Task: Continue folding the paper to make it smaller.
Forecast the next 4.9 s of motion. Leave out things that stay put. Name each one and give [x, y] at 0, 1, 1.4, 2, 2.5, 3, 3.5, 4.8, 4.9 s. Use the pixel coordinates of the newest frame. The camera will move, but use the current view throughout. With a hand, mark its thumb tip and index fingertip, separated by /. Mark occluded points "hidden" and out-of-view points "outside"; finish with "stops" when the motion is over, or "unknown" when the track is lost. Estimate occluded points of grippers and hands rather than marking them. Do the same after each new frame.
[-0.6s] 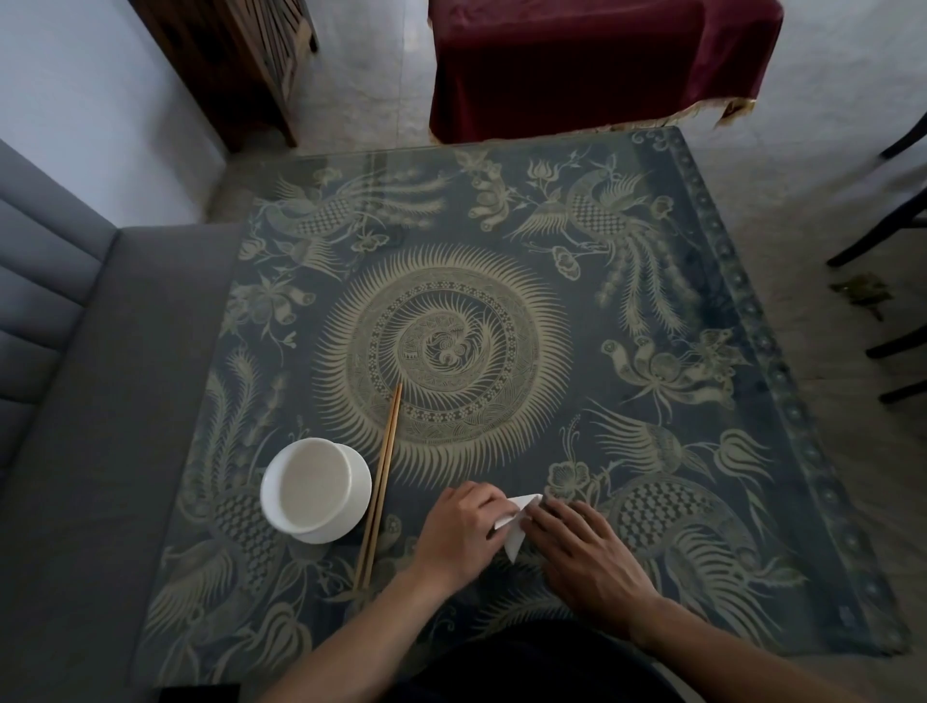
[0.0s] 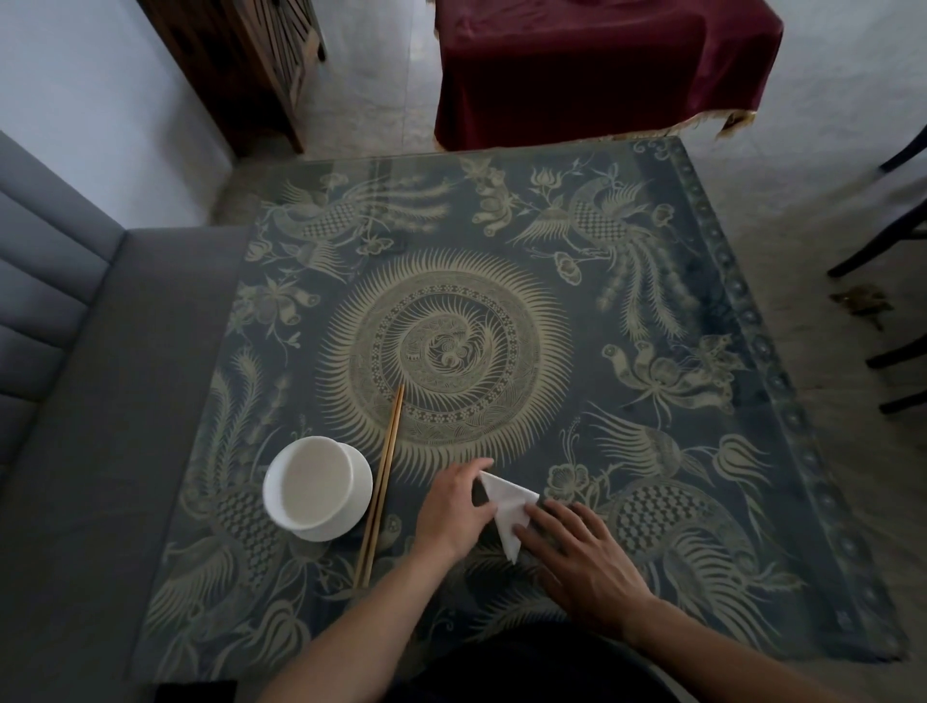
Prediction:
white folded paper: [508, 509] [509, 524] [512, 530] [513, 536] [507, 530] [511, 522] [512, 522] [514, 526] [515, 529]
left hand: [499, 499]/[492, 454] [500, 495]/[501, 494] [491, 525]/[499, 519] [496, 534]/[504, 517] [479, 583]/[507, 540] [472, 588]/[505, 553] [469, 584]/[510, 554] [508, 581]/[516, 512] [513, 576]/[518, 506]
right hand: [542, 580]/[523, 530] [527, 503]/[535, 499] [538, 512]/[541, 508] [530, 536]/[520, 503] [524, 578]/[519, 510] [532, 582]/[505, 527] [535, 585]/[503, 531] [537, 566]/[533, 503] [536, 564]/[533, 502]

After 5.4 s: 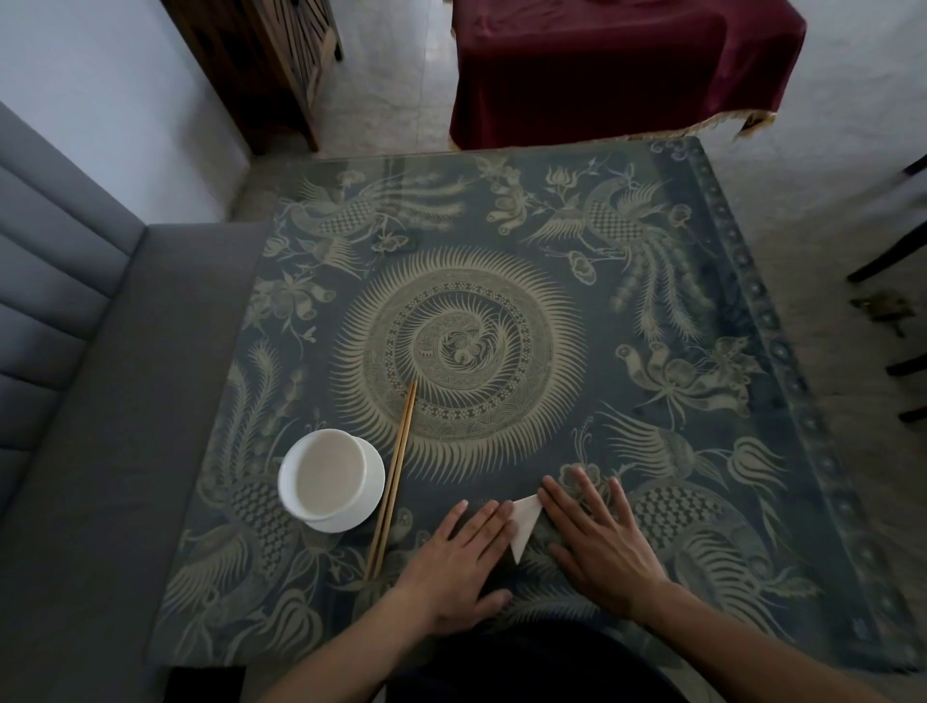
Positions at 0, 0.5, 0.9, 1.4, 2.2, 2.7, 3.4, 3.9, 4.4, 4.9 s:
white folded paper: [523, 522] [516, 530] [513, 526] [517, 527] [520, 514] [505, 459] [459, 485] [437, 485] [427, 479] [427, 479]
left hand: [508, 589]/[512, 515] [491, 576]/[504, 512] [486, 618]/[506, 555] [516, 521]/[502, 494] [519, 511]/[510, 506] [502, 481]/[491, 472] [448, 504]/[444, 507] [426, 502]/[425, 506] [416, 499]/[414, 497] [422, 511]/[418, 504]
right hand: [554, 546]/[550, 493] [533, 555]/[525, 501] [531, 557]/[524, 501] [534, 547]/[524, 507] [536, 507]/[535, 500] [509, 449]/[493, 471] [475, 489]/[473, 484] [452, 490]/[454, 492] [444, 482]/[446, 479] [441, 476]/[448, 473]

